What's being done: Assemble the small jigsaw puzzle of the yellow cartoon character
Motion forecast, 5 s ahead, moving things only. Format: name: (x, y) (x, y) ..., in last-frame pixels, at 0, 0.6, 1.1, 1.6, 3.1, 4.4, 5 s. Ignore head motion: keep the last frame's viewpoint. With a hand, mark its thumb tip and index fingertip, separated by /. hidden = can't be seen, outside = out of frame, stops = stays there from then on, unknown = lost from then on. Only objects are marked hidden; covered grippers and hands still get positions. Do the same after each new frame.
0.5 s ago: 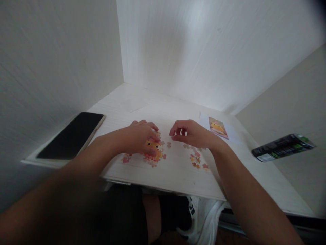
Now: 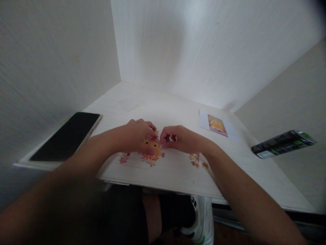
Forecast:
cream and red puzzle piece: hidden hidden hidden hidden hidden (157, 137) (165, 145)
left hand: (153, 151)/(156, 144) (153, 149)/(152, 136) (152, 154)/(151, 138) (154, 155)/(151, 141) (125, 155)/(125, 147) (157, 142)/(153, 138) (157, 160)/(151, 154)
right hand: (165, 147)/(163, 145) (170, 146)/(167, 145) (171, 147)/(170, 146) (165, 144)/(163, 145) (173, 121)/(173, 122) (160, 138)/(158, 137) (168, 149)/(166, 146)

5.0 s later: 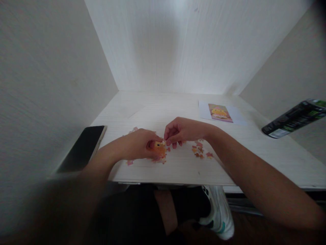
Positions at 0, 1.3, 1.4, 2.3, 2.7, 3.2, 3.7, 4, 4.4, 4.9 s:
cream and red puzzle piece: (165, 142) (166, 151) (165, 151) (169, 133) (168, 137) (170, 135) (169, 144) (168, 144) (166, 134) (163, 124)
left hand: (160, 157)/(154, 153) (159, 153)/(162, 145) (159, 153)/(161, 146) (155, 138)/(164, 137) (155, 147)/(162, 144) (158, 149)/(162, 141) (160, 151)/(163, 142) (161, 149)/(163, 141) (165, 141)/(166, 138) (166, 133)/(166, 125)
right hand: (168, 145)/(166, 143) (171, 153)/(170, 154) (171, 153)/(169, 154) (171, 135)/(170, 134) (169, 139)/(169, 138) (172, 136)/(170, 135) (173, 146)/(170, 144) (172, 146)/(169, 143) (168, 137)/(168, 132) (164, 127)/(166, 121)

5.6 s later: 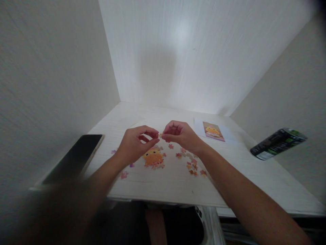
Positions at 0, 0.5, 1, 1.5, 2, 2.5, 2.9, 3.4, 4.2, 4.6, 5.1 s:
cream and red puzzle piece: (160, 135) (153, 137) (147, 162) (147, 163) (148, 164) (148, 163) (148, 163) (148, 165) (152, 163) (147, 165) (145, 164)
left hand: (160, 140)/(158, 136) (152, 140)/(152, 137) (144, 163)/(145, 165) (143, 165)/(144, 166) (143, 165)/(143, 166) (144, 164)/(143, 166) (145, 164)/(143, 167) (144, 165)/(144, 167) (148, 164)/(147, 168) (140, 161)/(138, 162) (140, 163)/(140, 166)
right hand: (162, 139)/(166, 134) (159, 155)/(155, 146) (160, 164)/(154, 152) (161, 163)/(156, 152) (160, 165)/(154, 153) (158, 166)/(154, 155) (158, 166)/(154, 155) (158, 164)/(154, 155) (159, 163)/(153, 154) (160, 164)/(155, 154) (160, 167)/(152, 150)

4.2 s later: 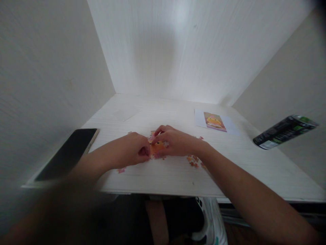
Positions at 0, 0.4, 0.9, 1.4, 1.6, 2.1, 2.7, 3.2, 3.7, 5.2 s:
cream and red puzzle piece: (151, 157) (145, 159) (143, 157) (140, 154) (140, 154) (140, 154) hidden hidden hidden hidden
yellow and pink puzzle piece: hidden hidden hidden (190, 158) (190, 158) (184, 160) (178, 162) stops
reddish-brown puzzle piece: hidden hidden hidden hidden hidden hidden (193, 158) (185, 155) (170, 151) (160, 162)
left hand: (146, 157)/(146, 162) (137, 155)/(136, 156) (138, 157)/(138, 160) (130, 158)/(131, 155) (127, 159)/(129, 156) (137, 153)/(138, 149) (151, 152)/(151, 148) (154, 153)/(161, 151) (152, 152)/(156, 151) (152, 152)/(155, 151)
right hand: (157, 156)/(151, 147) (159, 157)/(153, 147) (159, 160)/(150, 143) (179, 149)/(177, 144) (193, 157)/(190, 150) (187, 162)/(185, 157) (195, 163)/(191, 153) (191, 157)/(186, 155) (176, 152)/(171, 151) (162, 165)/(164, 159)

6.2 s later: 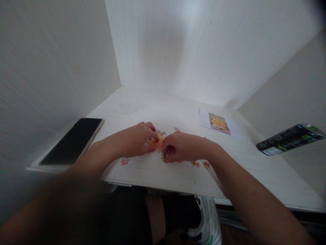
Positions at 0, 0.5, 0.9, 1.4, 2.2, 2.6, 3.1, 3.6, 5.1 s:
orange and cream puzzle piece: hidden hidden hidden hidden hidden hidden hidden (177, 146) (185, 141)
left hand: (156, 148)/(159, 145) (157, 149)/(160, 146) (156, 150)/(160, 147) (158, 150)/(160, 146) (162, 146)/(166, 138) (165, 150)/(168, 140) (164, 154)/(167, 139) (179, 150)/(178, 147) (187, 143)/(181, 137)
right hand: (167, 160)/(167, 159) (164, 158)/(164, 155) (164, 154)/(162, 154) (163, 153)/(163, 152) (176, 116)/(179, 118) (176, 117)/(180, 120) (184, 114)/(187, 118) (189, 115)/(190, 117) (174, 117)/(174, 120)

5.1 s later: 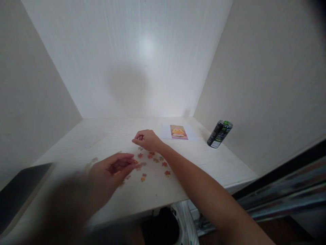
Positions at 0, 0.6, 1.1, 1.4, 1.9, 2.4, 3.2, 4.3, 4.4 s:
orange and cream puzzle piece: (136, 162) (112, 164) (110, 163) (111, 162) (109, 162) (109, 161) (125, 177) stops
left hand: (136, 164)/(133, 159) (112, 166)/(109, 163) (109, 170)/(108, 162) (110, 170)/(109, 163) (105, 168)/(108, 160) (107, 168)/(107, 162) (115, 187)/(126, 179) (119, 187)/(127, 183) (119, 187)/(126, 183)
right hand: (132, 141)/(135, 142) (114, 162)/(114, 163) (113, 166)/(112, 162) (112, 167)/(113, 160) (112, 170)/(109, 162) (112, 164)/(112, 159) (130, 178)/(130, 177) stops

